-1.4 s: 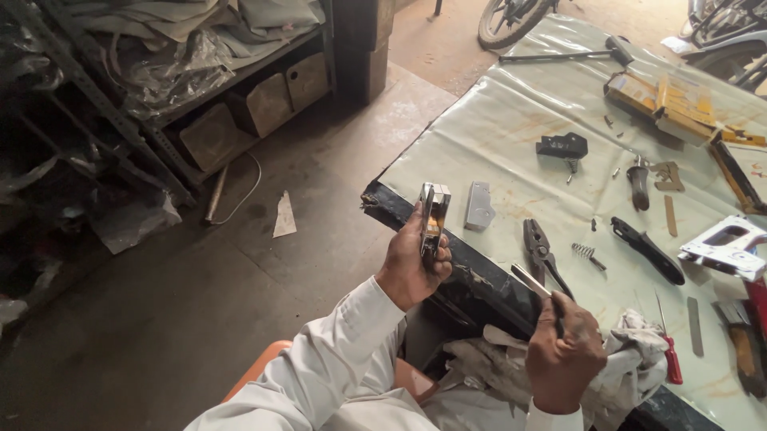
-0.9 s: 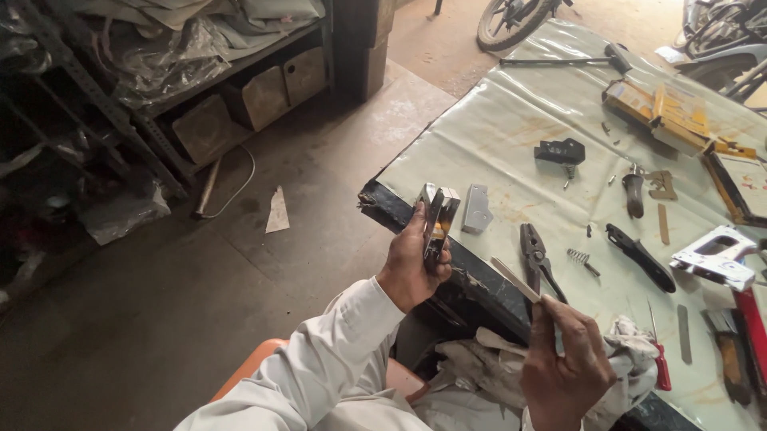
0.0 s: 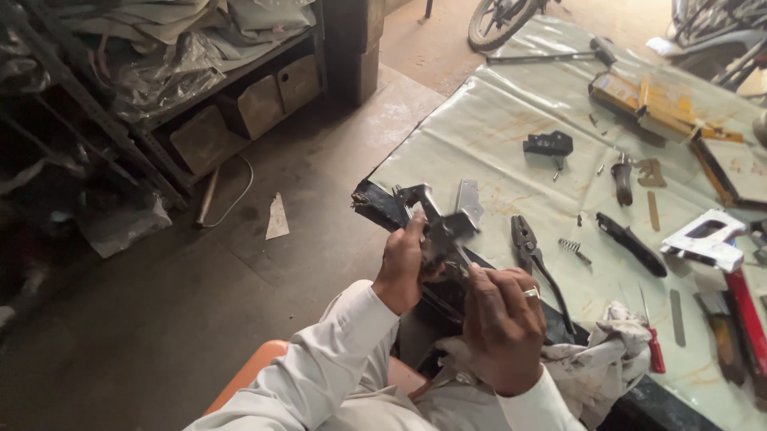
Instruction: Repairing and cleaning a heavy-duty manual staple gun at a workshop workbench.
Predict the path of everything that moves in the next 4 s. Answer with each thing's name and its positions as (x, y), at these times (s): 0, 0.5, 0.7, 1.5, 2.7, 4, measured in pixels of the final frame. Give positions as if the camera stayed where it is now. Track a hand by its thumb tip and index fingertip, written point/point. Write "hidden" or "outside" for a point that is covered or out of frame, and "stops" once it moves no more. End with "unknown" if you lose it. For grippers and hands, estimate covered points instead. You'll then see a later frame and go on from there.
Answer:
silver staple gun body: (439, 230) (433, 235) (426, 242) (429, 243) (461, 245) (447, 267)
thin flat metal strip: (465, 259) (464, 276) (458, 277) (448, 281) hidden hidden
left hand: (419, 210)/(436, 228) (431, 241)/(438, 241) (420, 243)/(430, 247) (420, 251)/(425, 261) (448, 241)/(460, 222) (405, 216)/(430, 246)
right hand: (472, 285)/(472, 265) (470, 287)/(475, 276) (464, 287)/(466, 276) (447, 284)/(451, 276) (495, 301)/(487, 297) (463, 315)/(472, 316)

